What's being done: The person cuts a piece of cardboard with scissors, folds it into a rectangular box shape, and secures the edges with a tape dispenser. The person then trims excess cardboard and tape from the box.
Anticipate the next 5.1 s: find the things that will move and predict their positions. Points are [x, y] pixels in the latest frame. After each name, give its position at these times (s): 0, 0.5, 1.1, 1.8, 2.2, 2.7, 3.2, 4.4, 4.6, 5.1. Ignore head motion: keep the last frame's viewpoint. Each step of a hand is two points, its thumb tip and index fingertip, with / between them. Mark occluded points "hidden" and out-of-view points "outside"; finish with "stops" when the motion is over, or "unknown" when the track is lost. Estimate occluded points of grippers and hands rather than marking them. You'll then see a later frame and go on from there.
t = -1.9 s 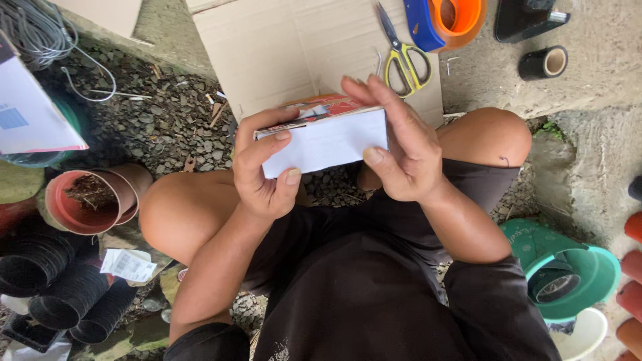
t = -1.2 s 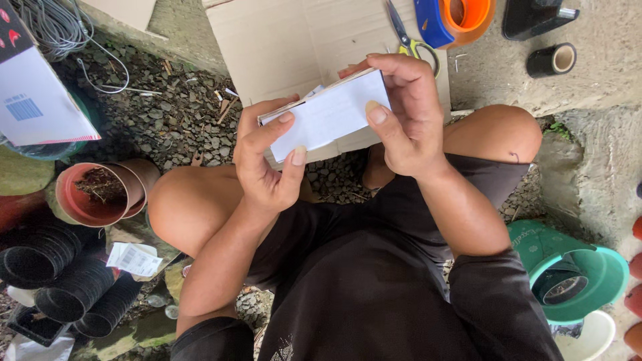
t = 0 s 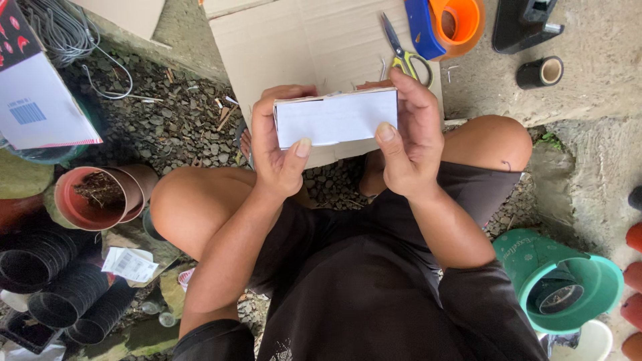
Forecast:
small white and red cardboard box: [336, 117] [338, 120] [312, 115] [351, 198] [342, 217] [348, 169] [350, 183] [332, 184] [337, 185] [337, 189]
yellow-handled scissors: [401, 56] [401, 56] [401, 56] [403, 62] [469, 174] [455, 178] [444, 199] [458, 207] [452, 210] [452, 209]
left hand: [309, 138]/[290, 96] [323, 132]/[300, 104] [284, 118]/[270, 83] [328, 189]/[326, 160] [315, 217]/[313, 174] [334, 183]/[320, 138] [327, 197]/[321, 153] [307, 208]/[297, 157] [311, 211]/[302, 155] [312, 211]/[303, 155]
right hand: [380, 126]/[396, 81] [379, 128]/[396, 83] [460, 102]/[468, 51] [398, 85]/[413, 73] [486, 196]/[499, 161] [461, 216]/[494, 169] [455, 237]/[474, 186] [466, 248]/[499, 196] [463, 253]/[492, 206] [464, 244]/[500, 213]

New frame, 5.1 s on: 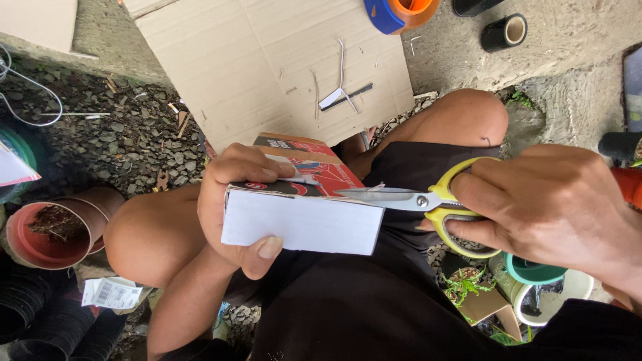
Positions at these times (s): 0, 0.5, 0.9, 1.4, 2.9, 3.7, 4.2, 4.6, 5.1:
small white and red cardboard box: [303, 205] [307, 203] [302, 203] [304, 202] [322, 215] [325, 216] [327, 218] [323, 220] [326, 212]
yellow-handled scissors: [429, 202] [427, 203] [429, 207] [432, 204] [410, 206] [413, 215] [405, 220] [404, 222] [400, 223]
left hand: [278, 235]/[260, 172] [281, 233]/[263, 173] [275, 238]/[258, 176] [278, 235]/[261, 175] [294, 247]/[282, 189] [299, 245]/[286, 184] [313, 255]/[295, 195] [309, 260]/[291, 198] [322, 260]/[300, 200]
right hand: [445, 235]/[479, 199] [457, 237]/[464, 186] [451, 245]/[465, 194] [444, 245]/[466, 197] [445, 233]/[445, 195] [443, 248]/[447, 205] [436, 252]/[434, 208] [437, 256]/[436, 213] [440, 258]/[429, 207]

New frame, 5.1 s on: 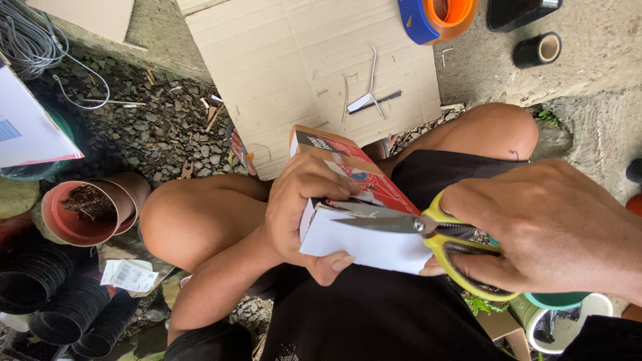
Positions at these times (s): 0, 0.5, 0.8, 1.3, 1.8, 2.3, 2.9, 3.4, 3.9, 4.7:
small white and red cardboard box: [359, 206] [357, 203] [357, 201] [356, 196] [363, 212] [293, 115] [323, 105] [325, 115] [299, 75] [333, 78]
yellow-handled scissors: [426, 226] [420, 223] [413, 219] [407, 217] [450, 132] [368, 36] [390, 54] stops
left hand: [352, 252]/[336, 192] [347, 245]/[333, 185] [350, 242]/[333, 182] [353, 244]/[336, 188] [340, 234]/[331, 180] [277, 135]/[253, 105] [315, 142]/[272, 104] [323, 147]/[278, 113] [327, 120]/[263, 87] [363, 143]/[299, 86]
right hand: [464, 264]/[456, 213] [444, 264]/[455, 215] [439, 260]/[451, 207] [438, 260]/[442, 210] [441, 182]/[463, 150] [374, 44]/[386, 23] [385, 75]/[358, 27] [364, 77]/[348, 63] [347, 8]/[324, 10] [325, 24]/[302, 25]

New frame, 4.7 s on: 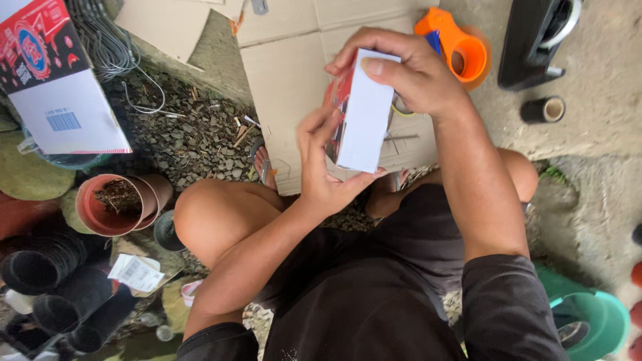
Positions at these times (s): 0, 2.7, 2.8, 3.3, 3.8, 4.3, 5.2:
small white and red cardboard box: [363, 110] [371, 147] [374, 158] [377, 195] [383, 201] [380, 201] [385, 189]
orange and blue tape dispenser: [453, 48] [453, 48] [453, 48] [453, 48] [453, 48] [453, 48] [493, 91]
left hand: [381, 169]/[334, 113] [383, 191]/[363, 145] [390, 201]/[361, 156] [395, 228]/[364, 189] [413, 248]/[372, 190] [396, 225]/[370, 192] [409, 243]/[394, 205]

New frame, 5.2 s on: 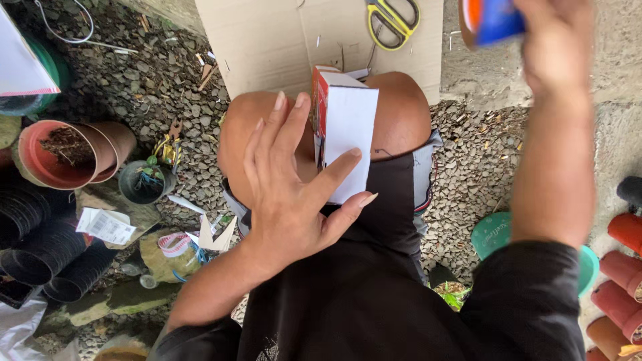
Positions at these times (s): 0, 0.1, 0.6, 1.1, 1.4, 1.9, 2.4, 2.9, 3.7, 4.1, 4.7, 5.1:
small white and red cardboard box: [345, 135] [346, 138] [349, 142] [349, 142] [349, 142] [349, 142] [349, 142] [335, 152] [343, 163] [344, 165] [338, 168] [329, 83]
orange and blue tape dispenser: [494, 20] [526, 39] [493, 162] [468, 195] [470, 193] [462, 161] [434, 144] [433, 139] [429, 134] [419, 131] [418, 113] [412, 65]
left hand: [370, 198]/[353, 154] [374, 204]/[354, 156] [373, 238]/[356, 166] [390, 232]/[403, 211] [354, 201]/[353, 196] [311, 157]/[310, 154] [306, 140]/[306, 140] [313, 139]/[314, 140] [354, 204]/[321, 134] [373, 191]/[302, 135] [360, 171]/[304, 126] [327, 115]/[293, 25]
right hand: [531, 0]/outside [541, 34]/outside [497, 220]/[530, 157] [476, 261]/[522, 189] [476, 273]/[480, 199] [475, 214]/[500, 140] [453, 192]/[466, 123] [444, 189]/[457, 119] [441, 190]/[451, 119] [437, 189]/[449, 114] [429, 185]/[448, 104] [404, 154]/[433, 61]

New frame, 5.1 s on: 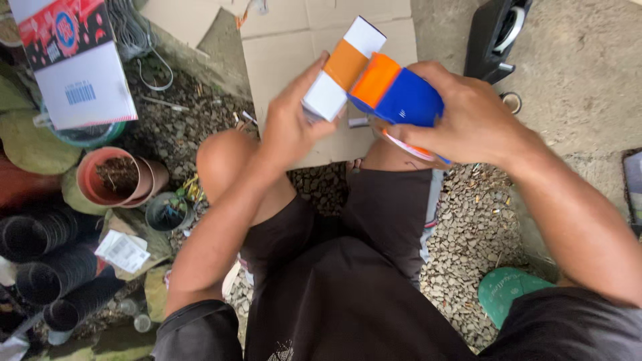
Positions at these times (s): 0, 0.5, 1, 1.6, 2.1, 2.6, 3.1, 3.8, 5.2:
small white and red cardboard box: [344, 68] [322, 39] [346, 36] [354, 32] [349, 38] [354, 37] [352, 37] [339, 35] [359, 87]
orange and blue tape dispenser: [399, 100] [364, 79] [366, 84] [367, 86] [368, 101] [375, 112] [378, 105] [385, 129] [387, 42]
left hand: [339, 117]/[321, 54] [319, 99]/[295, 12] [334, 49]/[338, 6] [324, 87]/[353, 24] [324, 97]/[349, 37] [347, 76]/[351, 22] [348, 73]/[339, 15] [335, 67]/outside [385, 151]/[339, 94]
right hand: [394, 136]/[408, 78] [354, 107]/[378, 56] [356, 115]/[383, 61] [361, 120]/[386, 46] [365, 132]/[389, 60] [372, 140]/[388, 74] [377, 132]/[385, 72] [373, 134]/[372, 114] [375, 54]/[387, 18]

